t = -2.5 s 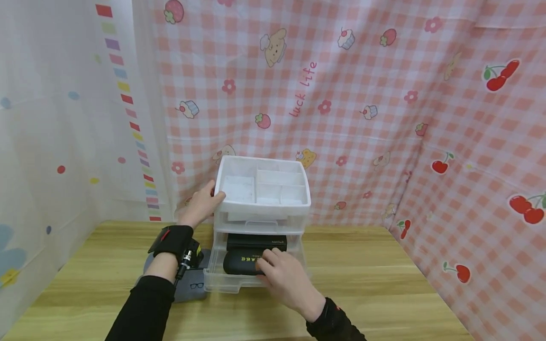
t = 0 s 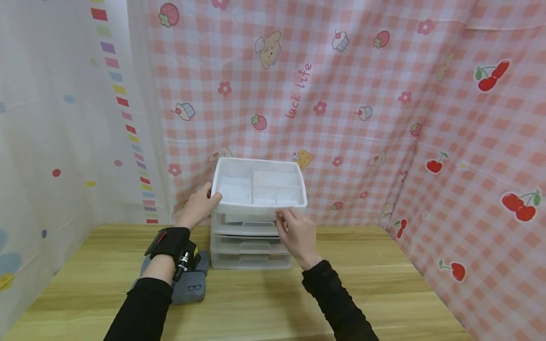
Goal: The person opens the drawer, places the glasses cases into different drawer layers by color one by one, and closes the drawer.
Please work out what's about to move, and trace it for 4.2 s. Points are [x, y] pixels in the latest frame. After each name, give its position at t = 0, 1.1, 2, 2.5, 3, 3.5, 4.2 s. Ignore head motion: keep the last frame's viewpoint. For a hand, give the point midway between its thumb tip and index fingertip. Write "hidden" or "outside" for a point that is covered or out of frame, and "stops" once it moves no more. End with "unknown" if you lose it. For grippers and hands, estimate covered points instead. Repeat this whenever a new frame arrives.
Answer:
left hand: [219, 194] [217, 194] [244, 252] [245, 250] [250, 247] [250, 246] [254, 262]
right hand: [277, 213] [296, 192] stops

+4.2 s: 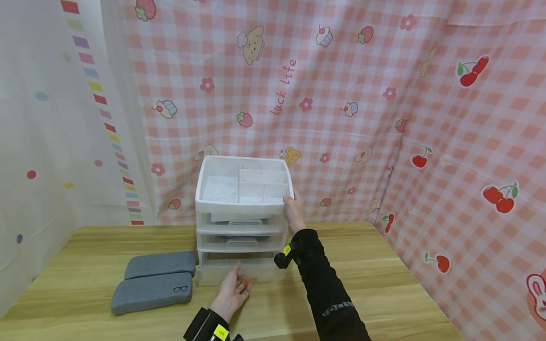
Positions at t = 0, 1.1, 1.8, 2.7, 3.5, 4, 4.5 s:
clear plastic drawer: [241, 271] [242, 289] stops
gray case with glasses logo: [153, 293] [153, 293] [153, 293] [154, 292] [154, 292] [151, 292] [148, 276]
left hand: [241, 261] [242, 287] [263, 307] [177, 282] [171, 288] [169, 287] [167, 269]

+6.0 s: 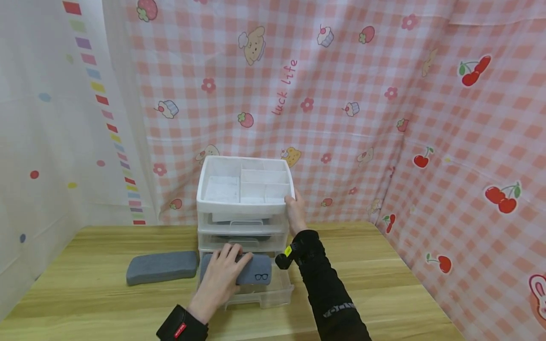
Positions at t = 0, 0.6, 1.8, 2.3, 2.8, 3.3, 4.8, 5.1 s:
gray case with glasses logo: [235, 270] [236, 274] [232, 269] [231, 264] [232, 262] stops
left hand: [247, 268] [247, 270] [239, 270] [240, 266] [238, 266] [222, 259] [183, 263] [181, 267]

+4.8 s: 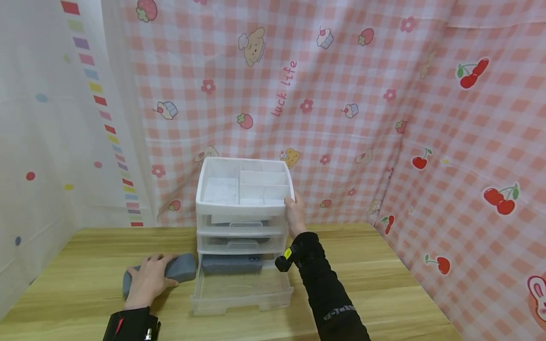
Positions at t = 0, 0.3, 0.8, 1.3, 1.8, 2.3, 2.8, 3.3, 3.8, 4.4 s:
plain gray glasses case: [160, 274] [157, 277] [155, 278] [154, 266] [179, 260] [214, 263] [232, 270] [237, 276] [234, 280] [233, 282]
left hand: [181, 265] [180, 269] [177, 267] [179, 257] [201, 255] [233, 260] [249, 266] [254, 274] [251, 276] [249, 279]

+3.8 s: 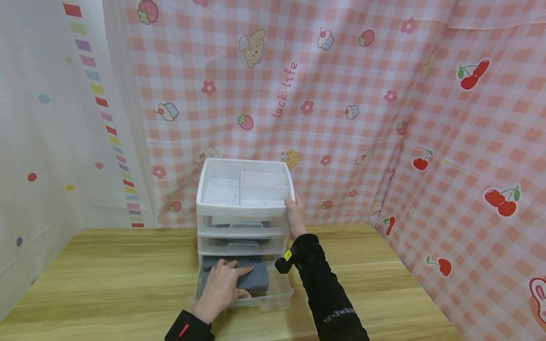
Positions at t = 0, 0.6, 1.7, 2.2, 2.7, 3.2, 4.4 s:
clear plastic drawer: [243, 299] [243, 299] [243, 299] [244, 298] [244, 298] [243, 295] [242, 274]
plain gray glasses case: [235, 281] [233, 283] [233, 283] [233, 283] [233, 283] [234, 279] [233, 262]
left hand: [252, 277] [249, 280] [254, 277] [250, 294] [249, 294] [246, 289] [243, 264]

